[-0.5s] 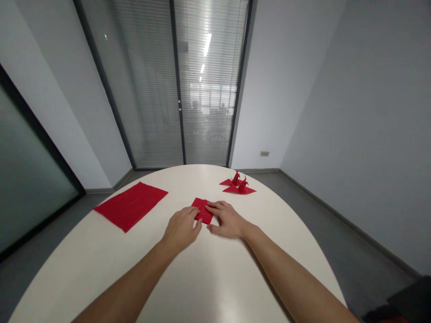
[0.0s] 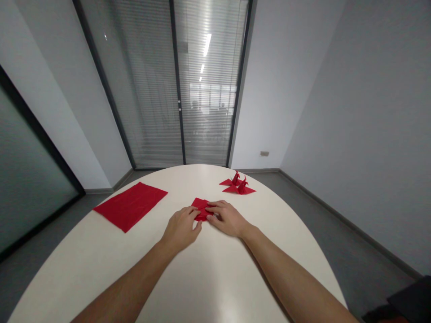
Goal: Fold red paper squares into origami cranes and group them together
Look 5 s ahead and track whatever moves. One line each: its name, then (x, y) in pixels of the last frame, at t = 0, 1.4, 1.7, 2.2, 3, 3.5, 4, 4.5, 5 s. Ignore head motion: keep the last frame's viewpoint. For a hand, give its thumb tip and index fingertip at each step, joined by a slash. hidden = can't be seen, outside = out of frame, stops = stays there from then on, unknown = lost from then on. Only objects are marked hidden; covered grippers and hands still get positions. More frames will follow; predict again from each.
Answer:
left hand: (199, 220)/(201, 214) (195, 213)/(197, 211) (196, 211)/(197, 201) (195, 210)/(194, 199) (193, 214)/(194, 202) (197, 213)/(196, 198) (194, 213)/(202, 212) (200, 221)/(207, 219) (202, 223)/(207, 221)
right hand: (208, 217)/(204, 212) (212, 207)/(210, 205) (212, 202)/(213, 198) (212, 203)/(212, 200) (210, 215)/(204, 212) (213, 210)/(211, 194) (225, 203)/(212, 198) (213, 213)/(206, 210) (210, 217)/(206, 205)

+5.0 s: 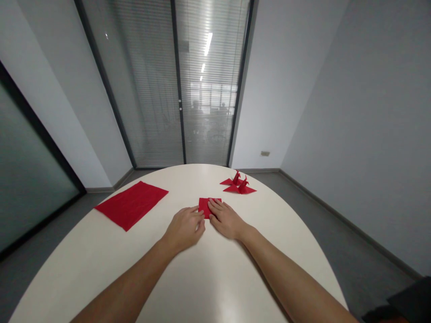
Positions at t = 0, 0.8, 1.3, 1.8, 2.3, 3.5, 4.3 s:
left hand: (202, 222)/(208, 220) (201, 220)/(205, 220) (199, 218)/(203, 213) (198, 216)/(200, 213) (198, 217)/(201, 212) (202, 218)/(208, 215) (199, 214)/(200, 204)
right hand: (210, 216)/(206, 204) (214, 212)/(208, 206) (212, 211)/(209, 213) (214, 211)/(212, 213) (216, 210)/(215, 210) (212, 208)/(213, 210) (219, 199)/(220, 202)

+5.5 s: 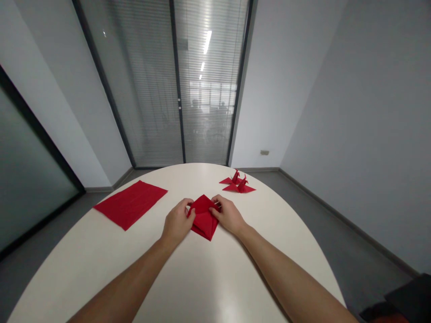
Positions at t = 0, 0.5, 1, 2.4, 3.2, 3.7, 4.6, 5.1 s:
left hand: (192, 209)/(194, 204) (194, 210)/(198, 203) (198, 210)/(197, 200) (198, 215)/(194, 196) (197, 217)/(202, 217) (203, 221)/(205, 219) (203, 225)/(208, 219) (203, 231)/(209, 224)
right hand: (213, 210)/(210, 205) (215, 208)/(211, 202) (213, 208)/(210, 203) (212, 208)/(210, 202) (207, 218)/(208, 198) (209, 210)/(208, 207) stops

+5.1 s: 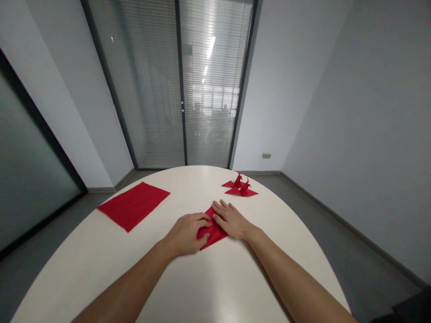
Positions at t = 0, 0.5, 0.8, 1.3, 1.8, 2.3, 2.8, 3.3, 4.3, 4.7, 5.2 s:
folded red origami paper: (211, 227) (211, 220) (212, 220) (209, 217) (208, 216) (209, 215) (210, 215) (210, 214) (202, 216) (202, 217) (199, 218)
left hand: (207, 234)/(213, 228) (207, 228)/(212, 220) (206, 226)/(214, 219) (204, 225)/(211, 218) (201, 221)/(205, 220) (200, 223)/(208, 219) (203, 226)/(214, 221) (205, 228)/(213, 221) (202, 220)/(204, 222) (201, 217)/(205, 220) (195, 216)/(201, 216)
right hand: (213, 216)/(210, 205) (215, 216)/(213, 203) (216, 215)/(213, 205) (216, 221)/(208, 212) (216, 212)/(216, 215) (218, 212)/(215, 212) (214, 219)/(210, 209) (213, 224)/(209, 207) (213, 224)/(211, 223) (214, 222)/(211, 224) (215, 223)/(205, 223)

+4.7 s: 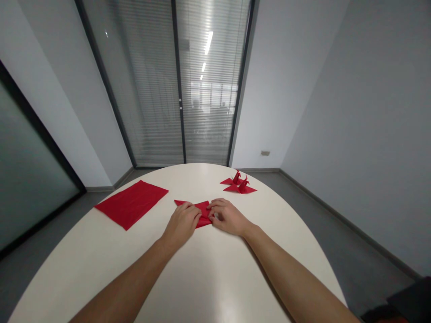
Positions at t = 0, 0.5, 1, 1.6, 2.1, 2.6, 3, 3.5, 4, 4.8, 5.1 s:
folded red origami paper: (199, 214) (197, 215) (197, 214) (201, 209) (201, 209) (200, 208) (199, 208) (200, 206) (201, 207) (203, 204) (204, 210)
left hand: (199, 213)/(203, 216) (192, 213)/(199, 212) (190, 211)/(197, 209) (198, 216)/(203, 206) (199, 218)/(203, 204) (201, 218)/(203, 208) (202, 218)/(202, 209) (201, 218)/(202, 209) (193, 208)/(197, 208) (195, 207)/(198, 193) (197, 213)/(203, 207)
right hand: (212, 219)/(209, 220) (213, 219)/(202, 220) (201, 234)/(194, 220) (203, 231)/(198, 216) (205, 229)/(200, 219) (207, 221)/(202, 211) (210, 214)/(206, 212) (212, 209)/(210, 211) (210, 210)/(210, 206) (212, 200)/(210, 203) (211, 207)/(214, 213)

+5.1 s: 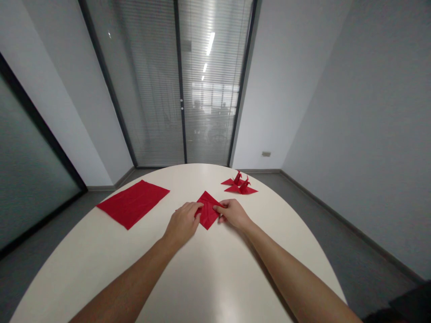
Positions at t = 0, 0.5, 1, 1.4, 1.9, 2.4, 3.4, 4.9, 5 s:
left hand: (198, 213)/(204, 207) (200, 216)/(205, 216) (202, 222)/(206, 214) (201, 220)/(205, 217) (201, 215)/(202, 216) (198, 214)/(201, 213) (200, 218)/(206, 219) (199, 219)/(208, 213) (200, 220)/(208, 214)
right hand: (212, 207)/(215, 213) (220, 206)/(222, 204) (207, 228)/(202, 208) (207, 223)/(203, 211) (208, 218)/(204, 212) (214, 214)/(208, 210) (215, 213)/(209, 209) stops

